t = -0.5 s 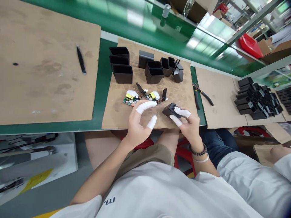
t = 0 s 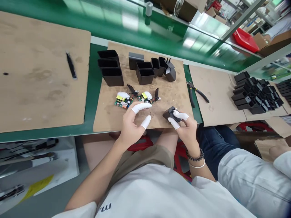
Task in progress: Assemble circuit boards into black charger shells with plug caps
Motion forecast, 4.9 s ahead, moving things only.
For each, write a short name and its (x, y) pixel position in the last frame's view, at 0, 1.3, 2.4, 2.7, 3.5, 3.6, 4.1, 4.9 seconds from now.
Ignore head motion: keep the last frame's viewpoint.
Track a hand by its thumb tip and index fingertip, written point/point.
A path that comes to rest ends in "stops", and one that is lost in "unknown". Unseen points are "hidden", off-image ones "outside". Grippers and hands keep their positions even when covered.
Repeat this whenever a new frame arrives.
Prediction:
black charger with plug cap: (171, 114) (158, 116) (158, 116) (159, 116) (174, 114) (174, 114) (167, 121) (138, 123)
left hand: (149, 115)/(150, 106) (154, 120)/(159, 109) (156, 120)/(158, 108) (151, 121)/(157, 107) (144, 126)/(146, 114) (154, 129)/(153, 112) (181, 138)/(171, 111) (126, 124)/(140, 115)
right hand: (171, 118)/(174, 114) (157, 122)/(161, 109) (153, 122)/(156, 118) (156, 122)/(156, 118) (174, 116)/(177, 113) (173, 117)/(178, 114) (169, 121)/(163, 115) (156, 127)/(153, 119)

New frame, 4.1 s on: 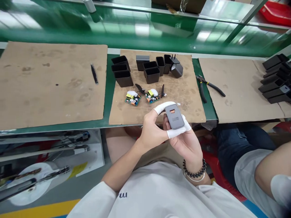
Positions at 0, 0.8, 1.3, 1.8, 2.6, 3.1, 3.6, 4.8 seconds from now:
black charger with plug cap: (174, 116) (146, 118) (145, 116) (146, 53) (140, 38) stops
black charger shell: (177, 70) (177, 70) (177, 70) (177, 70) (177, 70) (163, 91) (66, 102) (150, 89)
circuit board with plug cap: (175, 61) (175, 61) (175, 61) hidden hidden (171, 82) (68, 99) (152, 87)
black and yellow pliers: (205, 85) (205, 85) (205, 85) (205, 85) (205, 85) (205, 85) (205, 85) (212, 89)
left hand: (185, 130)/(174, 104) (132, 115)/(146, 110) (125, 107)/(142, 111) (129, 104)/(126, 97) (126, 100)/(127, 95) (124, 107)/(121, 91) (72, 127)/(40, 88) (163, 94)/(150, 80)
right hand: (175, 116)/(169, 110) (160, 119)/(156, 111) (148, 105)/(146, 97) (146, 57)/(142, 43) (176, 71)/(171, 46) (158, 97)/(168, 76) (42, 130)/(38, 87) (215, 75)/(213, 79)

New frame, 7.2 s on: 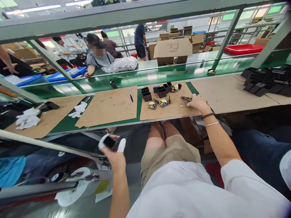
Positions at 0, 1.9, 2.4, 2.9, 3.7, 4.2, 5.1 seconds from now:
black charger shell: (111, 144) (150, 104) (152, 103) (153, 103) (154, 104) (155, 102) (155, 105)
circuit board with plug cap: (163, 103) (155, 99) (157, 100) stops
left hand: (125, 137)/(111, 135) (161, 111)/(154, 96) (163, 110)/(157, 96) (163, 108)/(157, 97) (163, 111)/(158, 97) (163, 108)/(158, 95) (163, 110)/(158, 98)
right hand: (186, 103)/(190, 98) (157, 103)/(153, 94) (159, 104)/(155, 94) (160, 105)/(156, 94) (160, 103)/(157, 95) (161, 101)/(157, 96) (159, 103)/(156, 98)

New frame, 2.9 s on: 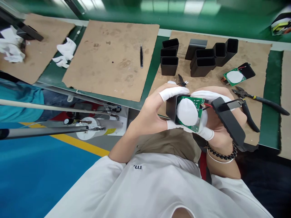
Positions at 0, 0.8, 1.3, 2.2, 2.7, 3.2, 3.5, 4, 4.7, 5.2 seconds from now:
black charger shell: (172, 107) hidden hidden (192, 84) (183, 86) (211, 82) (262, 86) (241, 96) (253, 105) (225, 108)
circuit board with plug cap: (189, 113) (189, 111) (188, 109) (184, 104) (183, 102) (209, 99) (251, 101) hidden hidden hidden
circuit board with plug cap: (281, 25) (281, 25) (281, 25) (281, 25) (281, 25) (281, 25) (281, 25) outside (212, 94) (199, 91)
left hand: (191, 131)/(191, 95) (187, 135)/(192, 95) (190, 127)/(195, 92) (188, 122)/(190, 92) (186, 109)/(184, 90) (187, 114)/(194, 90) (185, 27)/(188, 3) (195, 23)/(193, 4) (204, 111)/(232, 81) (200, 116)/(210, 105)
right hand: (187, 122)/(193, 94) (189, 120)/(194, 99) (193, 113)/(191, 97) (187, 110)/(184, 95) (195, 107)/(192, 100) (205, 112)/(212, 101) (230, 109)/(237, 102) (218, 109)/(221, 104) (212, 118)/(233, 110) (204, 122)/(214, 106)

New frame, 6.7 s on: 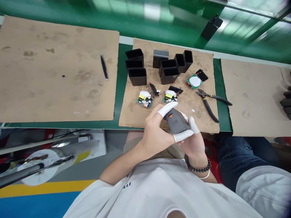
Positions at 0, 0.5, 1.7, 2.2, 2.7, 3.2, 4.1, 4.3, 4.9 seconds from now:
black charger shell: (177, 122) (153, 117) outside stops
circuit board with plug cap: (195, 81) (195, 81) (195, 81) (195, 81) (197, 75) (192, 80) (174, 131) (172, 130) (166, 130)
black charger shell: (188, 60) (188, 60) (188, 60) (169, 119) (164, 117) (164, 117) (159, 124) (158, 124) (153, 125)
left hand: (192, 130)/(178, 103) (161, 106)/(172, 111) (147, 112)/(151, 108) (169, 123)/(163, 101) (168, 123)/(162, 105) (167, 122)/(163, 104) (167, 132)/(164, 109) (166, 133)/(163, 110) (162, 133)/(161, 110)
right hand: (187, 116)/(171, 112) (183, 126)/(181, 119) (190, 62)/(181, 46) (175, 131)/(159, 108) (195, 79)/(192, 69) (198, 86)/(192, 80) (176, 136)/(173, 120) (174, 137)/(172, 124) (170, 137)/(165, 123)

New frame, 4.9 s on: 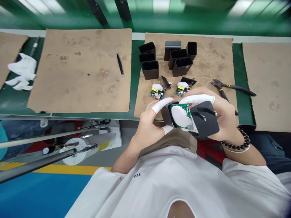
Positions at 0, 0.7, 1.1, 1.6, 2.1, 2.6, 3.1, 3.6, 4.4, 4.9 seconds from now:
circuit board with plug cap: (181, 116) (177, 115) (178, 115) (179, 116) (179, 117) (180, 119) (177, 117) (186, 119) (188, 125) (185, 121)
black charger shell: (167, 114) (167, 115) (167, 114) (167, 115) (168, 117) (168, 116) (168, 116) (171, 119) (171, 124) (170, 119)
left hand: (176, 123)/(174, 100) (175, 124)/(172, 102) (176, 124)/(172, 101) (175, 124)/(173, 102) (175, 124)/(175, 103) (174, 124)/(172, 104) (174, 121)/(172, 105) (177, 131)/(177, 107) (174, 132)/(178, 110) (181, 132)/(176, 107)
right hand: (185, 124)/(180, 108) (179, 123)/(177, 108) (180, 123)/(177, 108) (182, 125)/(178, 107) (182, 124)/(179, 108) (181, 129)/(179, 111) (178, 126)/(174, 112) (186, 129)/(186, 114) (188, 132)/(187, 116) (186, 128)/(184, 116)

